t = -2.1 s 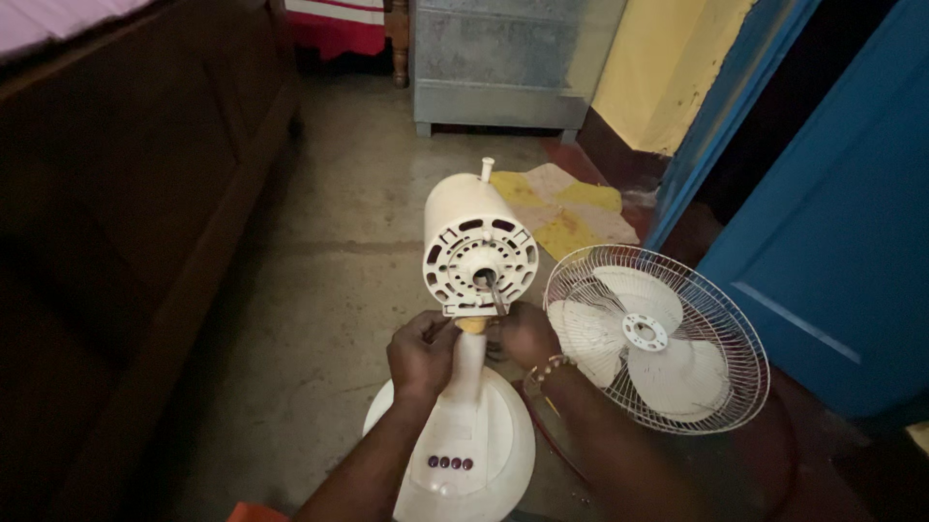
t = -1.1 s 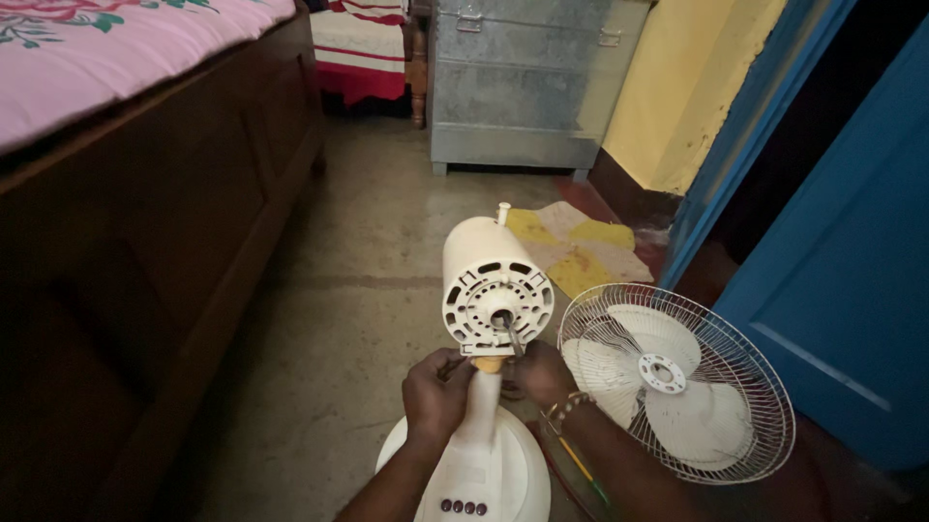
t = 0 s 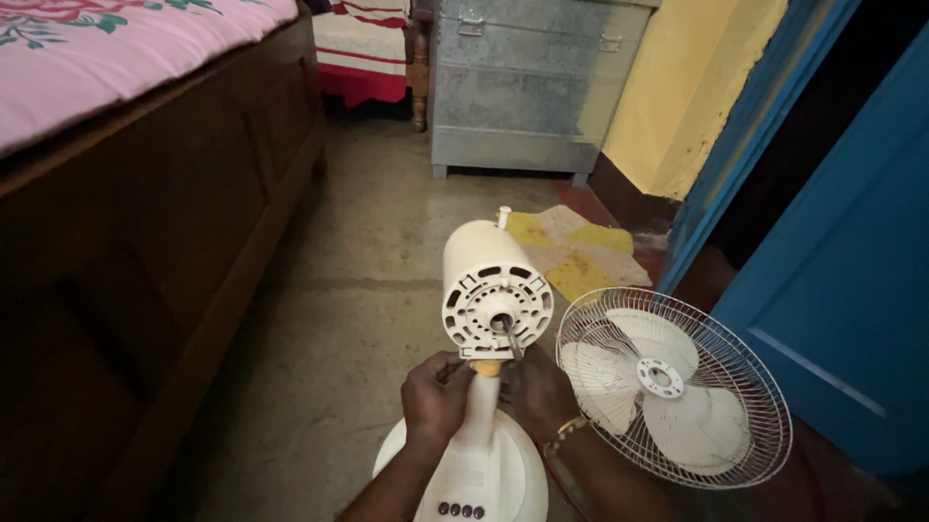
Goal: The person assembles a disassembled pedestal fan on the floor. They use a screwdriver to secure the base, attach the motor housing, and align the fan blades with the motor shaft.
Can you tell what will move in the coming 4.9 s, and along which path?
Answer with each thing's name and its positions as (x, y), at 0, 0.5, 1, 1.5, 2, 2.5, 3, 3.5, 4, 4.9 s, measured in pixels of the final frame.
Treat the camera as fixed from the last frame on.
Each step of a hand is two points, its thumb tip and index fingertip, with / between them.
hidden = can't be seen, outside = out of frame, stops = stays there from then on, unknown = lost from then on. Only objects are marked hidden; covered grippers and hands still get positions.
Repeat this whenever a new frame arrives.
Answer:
right hand: (512, 368)/(517, 365) (512, 366)/(517, 355) (517, 370)/(525, 362) (517, 369)/(510, 347) (512, 369)/(511, 350) (517, 367)/(511, 348) (508, 366)/(512, 353) (500, 370)/(505, 376) (500, 360)/(502, 368) (503, 369)/(498, 351)

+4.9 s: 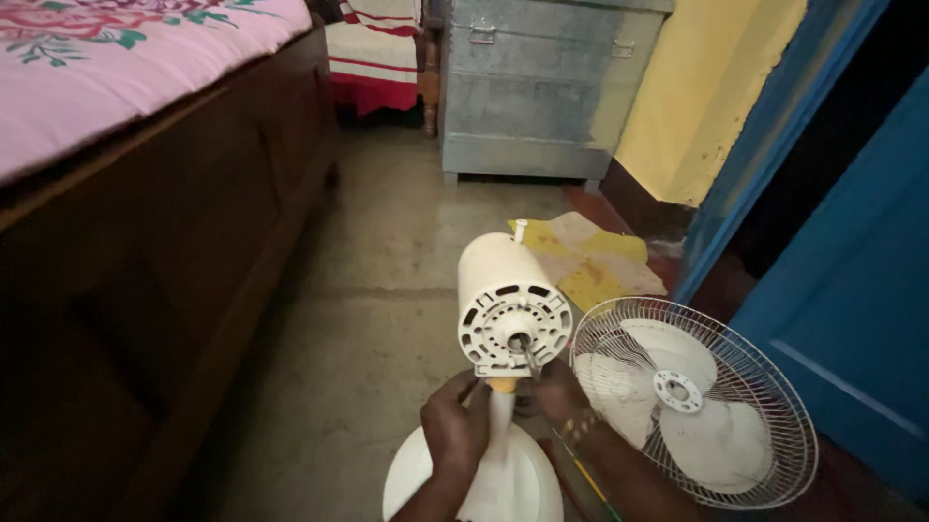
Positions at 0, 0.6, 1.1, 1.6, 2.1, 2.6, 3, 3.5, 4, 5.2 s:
white fan body with motor housing and base: (502, 390) (503, 389) (501, 390) (506, 389) (510, 388) (514, 390) (528, 389) (541, 386) (584, 374) (545, 365)
left hand: (482, 383)/(475, 372) (484, 382)/(475, 370) (485, 381)/(474, 366) (487, 382)/(479, 368) (490, 384)/(478, 367) (495, 381)/(487, 368) (515, 377)/(493, 346) (536, 394)/(520, 351) (574, 395)/(564, 363) (542, 379)/(534, 339)
right hand: (516, 380)/(511, 362) (534, 369)/(534, 353) (533, 367)/(534, 358) (520, 385)/(516, 374) (539, 375)/(536, 372) (540, 378)/(543, 354) (566, 373)/(550, 385) (564, 385)/(560, 372) (636, 378)/(614, 373) (555, 384)/(556, 374)

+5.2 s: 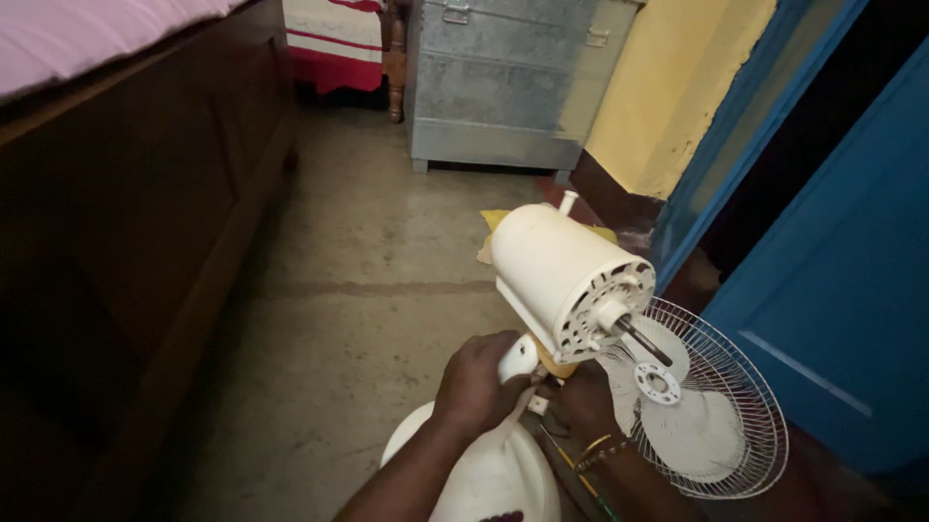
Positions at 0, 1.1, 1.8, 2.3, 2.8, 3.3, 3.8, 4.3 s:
white fan body with motor housing and base: (528, 362) (559, 366) (510, 395) (467, 376) (440, 388) (428, 384) (409, 398) (406, 422)
left hand: (529, 379)/(520, 337) (562, 397)/(559, 344) (505, 393)/(512, 358) (455, 372)/(461, 345) (432, 389)/(428, 362) (440, 378)/(436, 349) (432, 390)/(426, 357) (429, 415)/(426, 381)
right hand: (536, 380)/(537, 369) (579, 366)/(562, 352) (551, 377)/(541, 369) (499, 354)/(500, 367) (472, 367)/(472, 356) (438, 400)/(468, 354) (481, 421)/(475, 417) (442, 383)/(439, 376)

